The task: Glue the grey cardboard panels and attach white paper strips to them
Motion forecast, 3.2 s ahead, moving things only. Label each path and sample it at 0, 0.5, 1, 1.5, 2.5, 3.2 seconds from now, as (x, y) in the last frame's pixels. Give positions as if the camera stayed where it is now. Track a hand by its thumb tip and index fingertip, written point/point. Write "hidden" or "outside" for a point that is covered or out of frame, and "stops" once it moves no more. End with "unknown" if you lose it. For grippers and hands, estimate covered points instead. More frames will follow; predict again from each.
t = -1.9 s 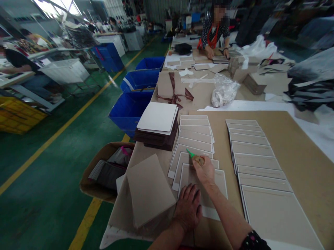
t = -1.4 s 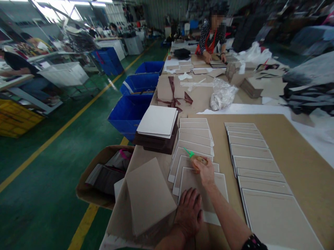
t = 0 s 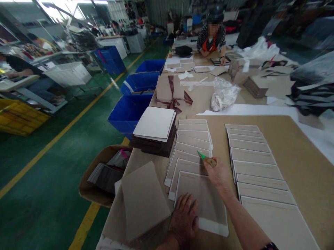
orange glue bottle with green nozzle: (210, 162) (188, 152) (220, 155) (218, 151) (215, 144) (206, 140)
right hand: (206, 161)/(211, 159) (185, 153)/(189, 151) (216, 155)/(222, 154) unknown

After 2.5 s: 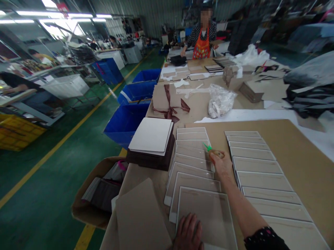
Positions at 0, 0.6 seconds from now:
orange glue bottle with green nozzle: (216, 154) (207, 150)
right hand: (210, 153)/(215, 152) (203, 150)/(207, 149)

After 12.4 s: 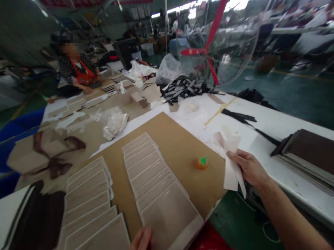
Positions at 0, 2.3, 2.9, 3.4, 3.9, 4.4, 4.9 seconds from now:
bunch of white paper strips: (232, 158) (217, 175) outside outside outside outside outside
single white paper strip: hidden hidden outside outside hidden outside (127, 216)
left hand: (150, 213)/(153, 212) (204, 190)/(203, 174) (116, 239)/(125, 246) (65, 214)/(80, 208) outside outside unknown
right hand: (229, 154)/(226, 154) (216, 172)/(210, 170) (168, 210)/(170, 219) unknown

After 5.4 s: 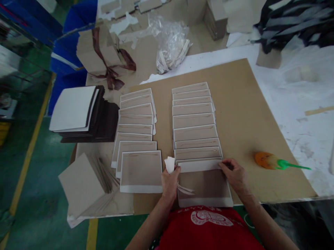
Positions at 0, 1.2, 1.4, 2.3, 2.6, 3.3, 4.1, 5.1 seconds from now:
bunch of white paper strips: (171, 172) (172, 171) (172, 170) (173, 171) (168, 175) (178, 177) (168, 176) (163, 181)
single white paper strip: hidden hidden hidden hidden hidden hidden (191, 181) (185, 170)
left hand: (180, 167)/(177, 167) (178, 164)/(173, 165) (179, 164)/(173, 164) (178, 165)/(174, 162) (175, 170)/(174, 169) (183, 172)/(186, 172) (177, 169)/(175, 168) (172, 173)/(171, 171)
right hand: (219, 163)/(222, 163) (219, 160)/(224, 159) (218, 160)/(223, 159) (220, 160)/(222, 160) (229, 161)/(229, 160) (189, 163)/(186, 166) (194, 171)/(196, 175) (194, 168)/(195, 173)

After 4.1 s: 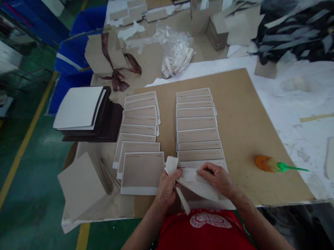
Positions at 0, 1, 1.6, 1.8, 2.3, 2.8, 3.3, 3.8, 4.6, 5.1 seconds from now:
bunch of white paper strips: (173, 176) (169, 181) (166, 178) (170, 177) (173, 168) (173, 162) stops
single white paper strip: (196, 182) (190, 170) (196, 166) (198, 166) (199, 158) (200, 156) stops
left hand: (183, 169)/(180, 168) (178, 172)/(176, 171) (175, 167)/(174, 165) (179, 167)/(175, 166) (181, 159)/(177, 160) (181, 156)/(176, 156) (181, 156)/(176, 155) stops
right hand: (198, 171)/(200, 176) (200, 168)/(200, 173) (216, 164)/(213, 165) (219, 164)/(219, 168) (219, 155)/(218, 156) (219, 154)/(223, 152) (219, 153)/(223, 151) (218, 153)/(223, 150) (218, 152)/(223, 150) (221, 151)/(222, 151)

